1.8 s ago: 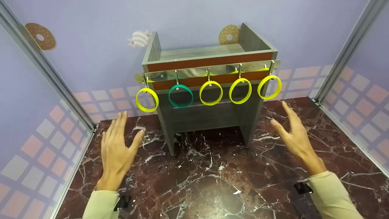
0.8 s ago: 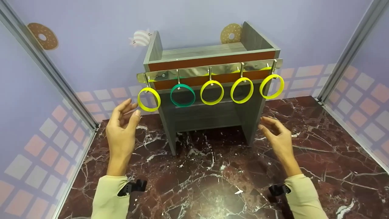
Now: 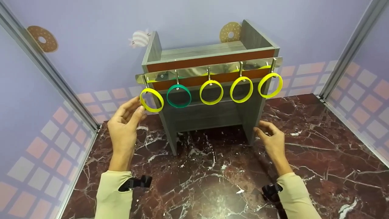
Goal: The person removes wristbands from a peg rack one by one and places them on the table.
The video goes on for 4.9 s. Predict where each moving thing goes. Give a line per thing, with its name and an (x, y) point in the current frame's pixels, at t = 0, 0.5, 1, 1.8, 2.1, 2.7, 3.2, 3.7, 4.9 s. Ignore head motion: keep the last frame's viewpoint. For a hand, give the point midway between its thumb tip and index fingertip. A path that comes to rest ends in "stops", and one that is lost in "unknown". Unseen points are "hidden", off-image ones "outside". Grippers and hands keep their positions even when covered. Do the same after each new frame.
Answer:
yellow wristband: (152, 100) (152, 101) (145, 100) (138, 114) (142, 122) (152, 133) (156, 140) (159, 147) (162, 154)
left hand: (140, 101) (139, 100) (129, 96) (121, 111) (128, 119) (139, 130) (143, 137) (148, 144) (152, 151)

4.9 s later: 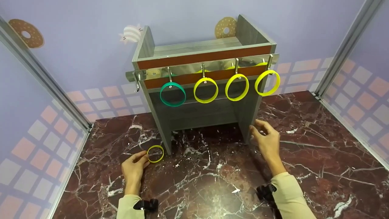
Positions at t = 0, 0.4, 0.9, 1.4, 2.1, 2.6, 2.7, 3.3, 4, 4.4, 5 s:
green wristband: (173, 94) (173, 94) (173, 94) (173, 94) (173, 94) (173, 94) (173, 94) (174, 95) (173, 96) (171, 98) (163, 109)
left hand: (146, 151) (146, 151) (145, 151) (144, 143) (146, 120) (154, 104) (157, 101) (161, 96) (158, 93) (155, 96) (147, 107)

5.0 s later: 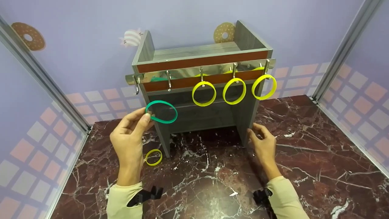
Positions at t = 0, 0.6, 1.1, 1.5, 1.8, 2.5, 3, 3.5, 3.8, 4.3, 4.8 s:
green wristband: (162, 112) (153, 124) (146, 132) (142, 134) (139, 138) (139, 148) (136, 152) (136, 155) stops
left hand: (146, 110) (138, 123) (132, 131) (129, 133) (126, 137) (128, 147) (125, 152) (124, 155) (124, 156) stops

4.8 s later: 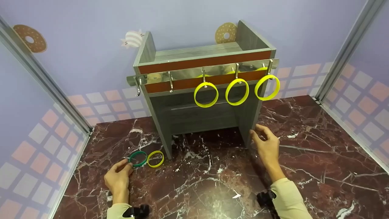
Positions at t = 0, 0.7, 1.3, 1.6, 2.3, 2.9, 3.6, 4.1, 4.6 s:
left hand: (128, 159) (133, 142) (146, 130) (159, 122) (180, 105) (193, 97) (195, 94) (193, 93) (191, 97)

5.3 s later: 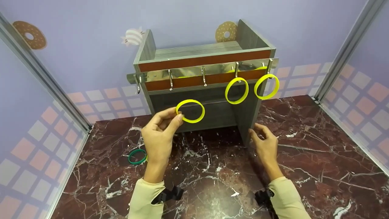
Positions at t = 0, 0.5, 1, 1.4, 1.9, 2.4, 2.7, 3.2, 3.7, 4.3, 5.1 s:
yellow wristband: (190, 111) (174, 119) (156, 126) (142, 133) (130, 138) (122, 146) (121, 149) (117, 155) (118, 158) stops
left hand: (178, 111) (162, 119) (145, 127) (132, 134) (121, 139) (114, 147) (112, 150) (109, 156) (108, 159) (109, 163) (111, 151)

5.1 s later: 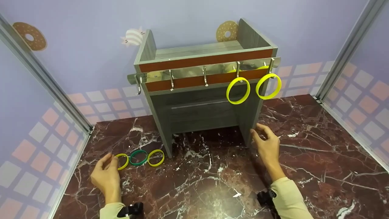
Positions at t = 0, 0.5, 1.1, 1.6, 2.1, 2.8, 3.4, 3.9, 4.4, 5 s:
left hand: (112, 152) (129, 135) (149, 124) (159, 127) stops
right hand: (251, 125) (251, 125) (251, 126) (251, 126) (250, 126) (253, 124) (270, 106) (272, 96) (270, 96) (269, 97)

